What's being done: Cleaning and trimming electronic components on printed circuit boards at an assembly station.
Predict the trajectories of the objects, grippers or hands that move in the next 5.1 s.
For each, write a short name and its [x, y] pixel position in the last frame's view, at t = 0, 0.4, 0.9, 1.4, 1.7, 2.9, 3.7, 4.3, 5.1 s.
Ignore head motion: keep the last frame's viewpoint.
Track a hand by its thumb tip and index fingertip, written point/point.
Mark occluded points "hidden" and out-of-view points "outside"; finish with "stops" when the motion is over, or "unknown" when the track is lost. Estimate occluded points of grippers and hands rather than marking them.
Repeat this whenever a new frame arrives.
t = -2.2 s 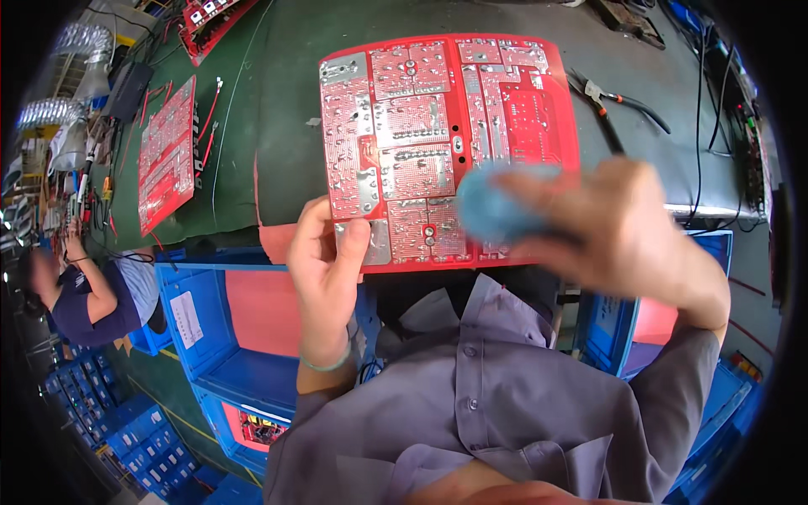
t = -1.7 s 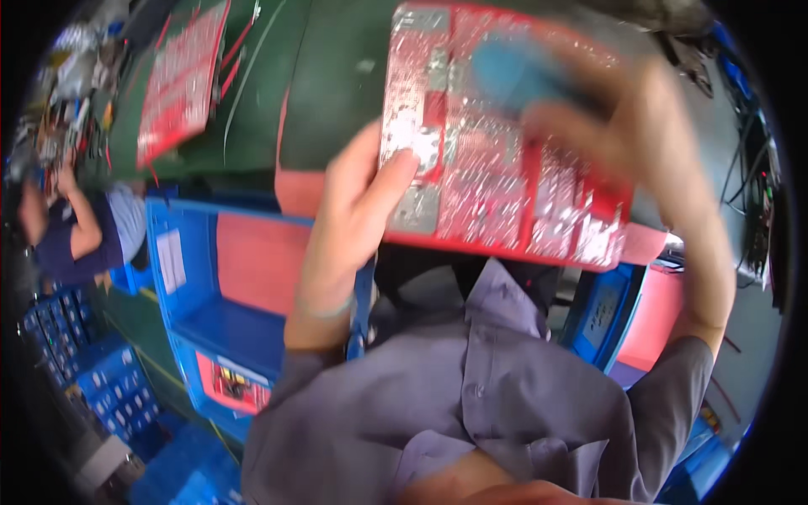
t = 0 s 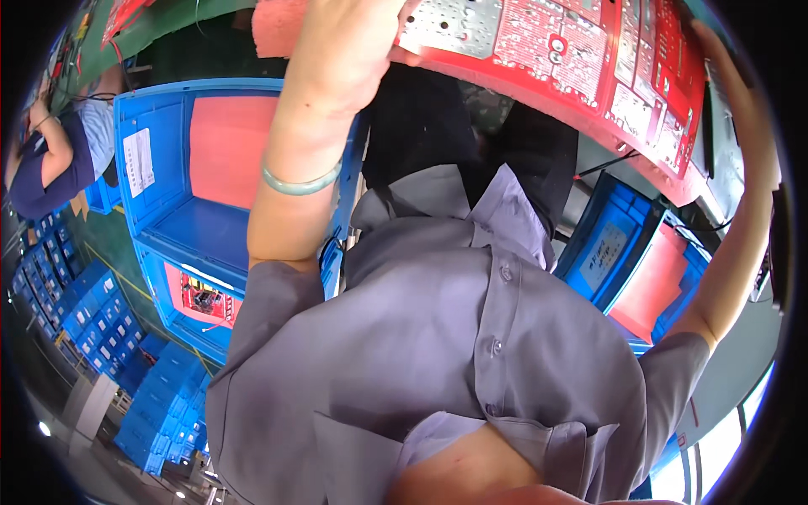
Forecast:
red printed circuit board: [581, 38] [567, 19] [568, 1] [553, 4] [554, 18] stops
light blue scrub brush: hidden [659, 21] [632, 92] hidden hidden hidden hidden hidden hidden
black and orange cutting pliers: [701, 88] [701, 88] [701, 88] [701, 88] [701, 88] [729, 156] [663, 105] [663, 97] [678, 103]
left hand: outside outside [438, 9]/outside [428, 10]/outside [431, 30]/[434, 2] [430, 37]/[429, 4] stops
right hand: [703, 78]/[703, 34] [635, 53]/outside [551, 157]/[532, 91] unknown

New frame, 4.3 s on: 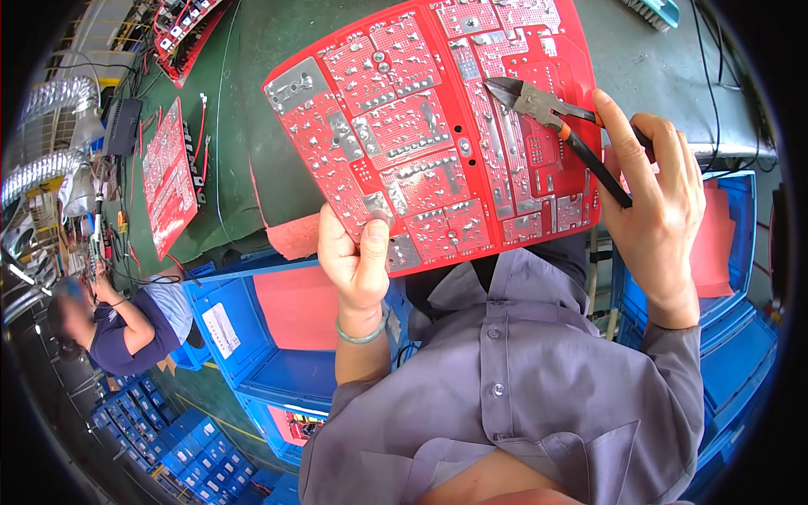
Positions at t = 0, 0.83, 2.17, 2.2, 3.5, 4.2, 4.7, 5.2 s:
black and orange cutting pliers: [566, 121] [581, 114] [604, 121] [602, 117] [537, 82] [530, 108] [521, 135] [477, 164]
left hand: [376, 222]/[362, 194] [375, 220]/[361, 192] [370, 220]/[358, 195] [370, 221]/[358, 196] [382, 218]/[374, 192] [352, 204]/[367, 167] [357, 206]/[367, 159] [354, 205]/[363, 154]
right hand: [622, 160]/[600, 97] [641, 152]/[615, 86] [655, 157]/[635, 96] [653, 154]/[632, 92] [620, 108]/[571, 45] [606, 129]/[559, 66] [606, 147]/[548, 91] [582, 146]/[506, 114]

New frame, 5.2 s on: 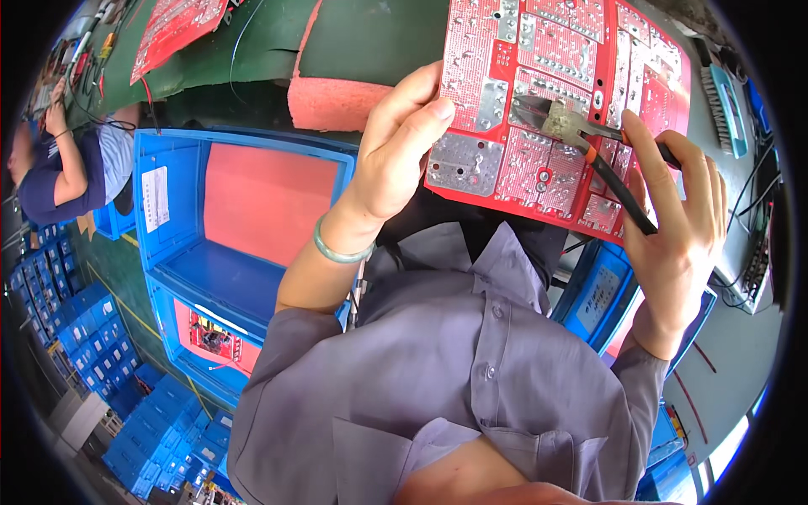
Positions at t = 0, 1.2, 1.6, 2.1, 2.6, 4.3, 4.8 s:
red printed circuit board: [568, 95] [566, 108] [563, 111] [560, 113] [557, 115] [542, 100] [533, 95]
black and orange cutting pliers: [592, 140] [610, 188] [638, 199] [611, 213] [615, 203] [702, 162] [699, 161]
right hand: [657, 184]/[635, 121] [662, 227]/[649, 169] [669, 232]/[671, 182] [653, 237]/[649, 185] [655, 217]/[648, 167] [685, 166]/[710, 144] [721, 120]/[739, 104]

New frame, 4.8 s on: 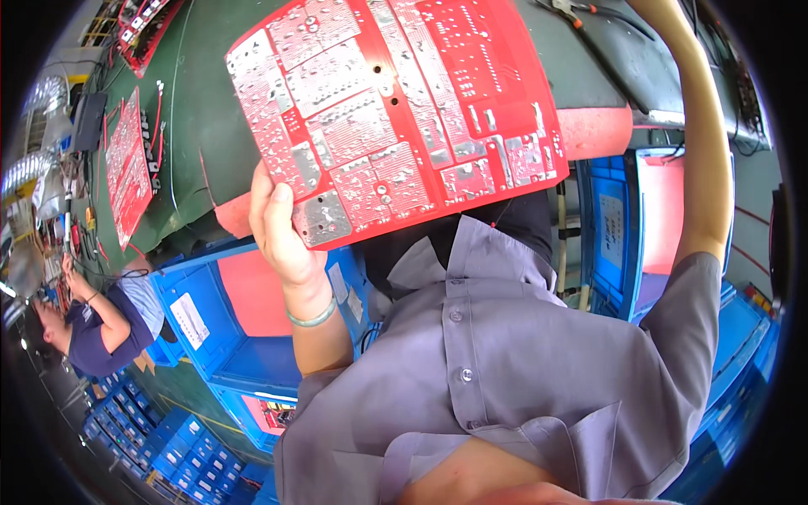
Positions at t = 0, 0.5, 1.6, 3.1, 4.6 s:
red printed circuit board: [391, 101] [404, 101] [422, 100] [412, 130] [385, 88]
light blue scrub brush: hidden [622, 1] [433, 222] [593, 188] [425, 131]
left hand: [276, 184]/[280, 133] [281, 140]/[299, 118] [294, 122]/[314, 102] [405, 230]/[422, 214] [319, 163]/[300, 113]
right hand: outside [637, 44]/outside [495, 240]/[435, 199] [597, 248]/[606, 164] [490, 154]/[443, 76]

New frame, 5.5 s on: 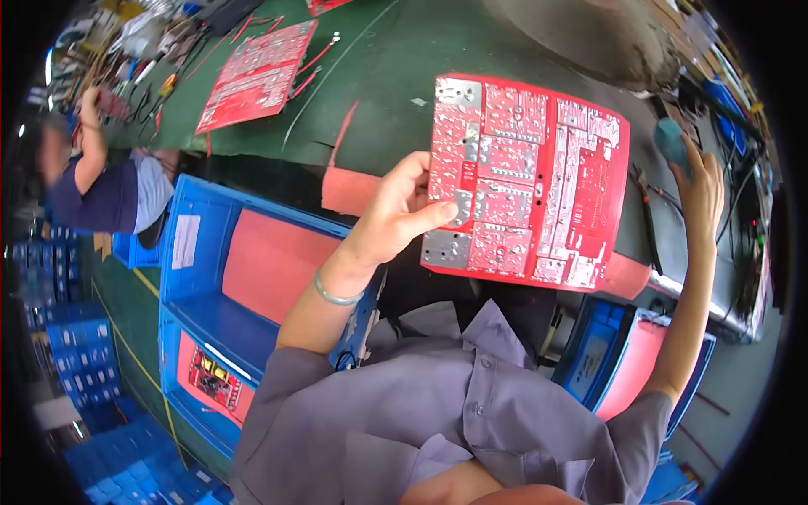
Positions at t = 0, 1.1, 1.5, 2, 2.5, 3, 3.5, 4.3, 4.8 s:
red printed circuit board: [528, 179] [182, 95] stops
light blue scrub brush: [673, 145] [680, 178] stops
pink foam sheet: [275, 265] [275, 265] [275, 265] [289, 285] [244, 325] [238, 339] stops
red printed circuit board: hidden hidden hidden hidden [328, 302] [334, 302] [299, 319] [529, 133] [526, 165]
left hand: [454, 203]/[451, 167] [168, 122]/[161, 120] [185, 139]/[185, 138] [317, 253]/[320, 228] [254, 340]/[259, 337] [333, 296]/[338, 269] [298, 328]/[284, 323] [486, 175]/[482, 173] [477, 249]/[478, 236]
right hand: [675, 164]/[685, 131] [526, 298]/[520, 283] [498, 294]/[496, 283] [492, 283]/[490, 267] [478, 280]/[475, 265] [485, 273]/[480, 257] [477, 271]/[471, 258] [511, 319]/[512, 294] [556, 313]/[558, 284]

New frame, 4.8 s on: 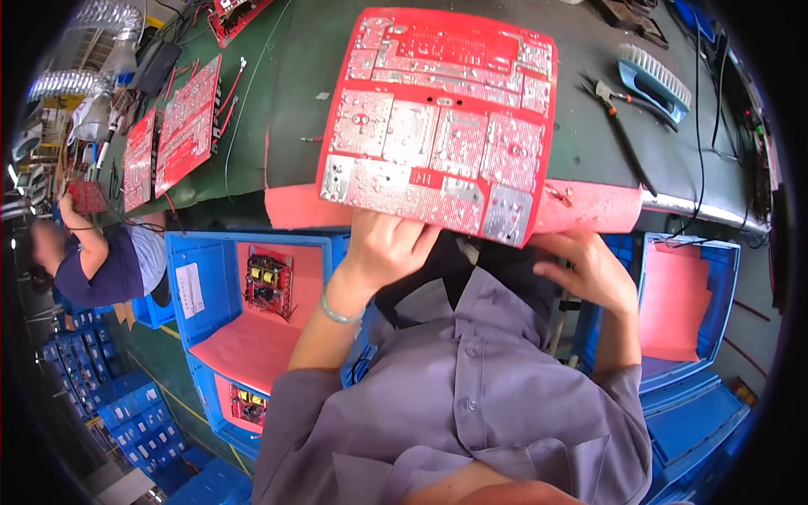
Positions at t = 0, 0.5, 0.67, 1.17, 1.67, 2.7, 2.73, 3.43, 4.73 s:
black and orange cutting pliers: [620, 111] [620, 111] [620, 111] [620, 111] [627, 111] [542, 110] [501, 117] [358, 133] [373, 131]
red printed circuit board: [442, 120] [434, 121] [434, 121] [437, 135] [432, 134] [425, 136] stops
left hand: [434, 222]/[428, 209] [294, 206]/[286, 192] [297, 167]/[293, 146] [327, 126]/[343, 113] [336, 140]/[342, 120] [346, 163]/[342, 135] [345, 164]/[342, 135] [347, 165]/[344, 134] [345, 158]/[345, 133]
right hand: [545, 267]/[538, 236] [659, 156]/[662, 115] [636, 156]/[650, 105] [634, 134]/[639, 89] [646, 130]/[646, 92] [619, 110]/[592, 68] [598, 108]/[557, 69] [515, 100]/[414, 73] [508, 103]/[438, 79]

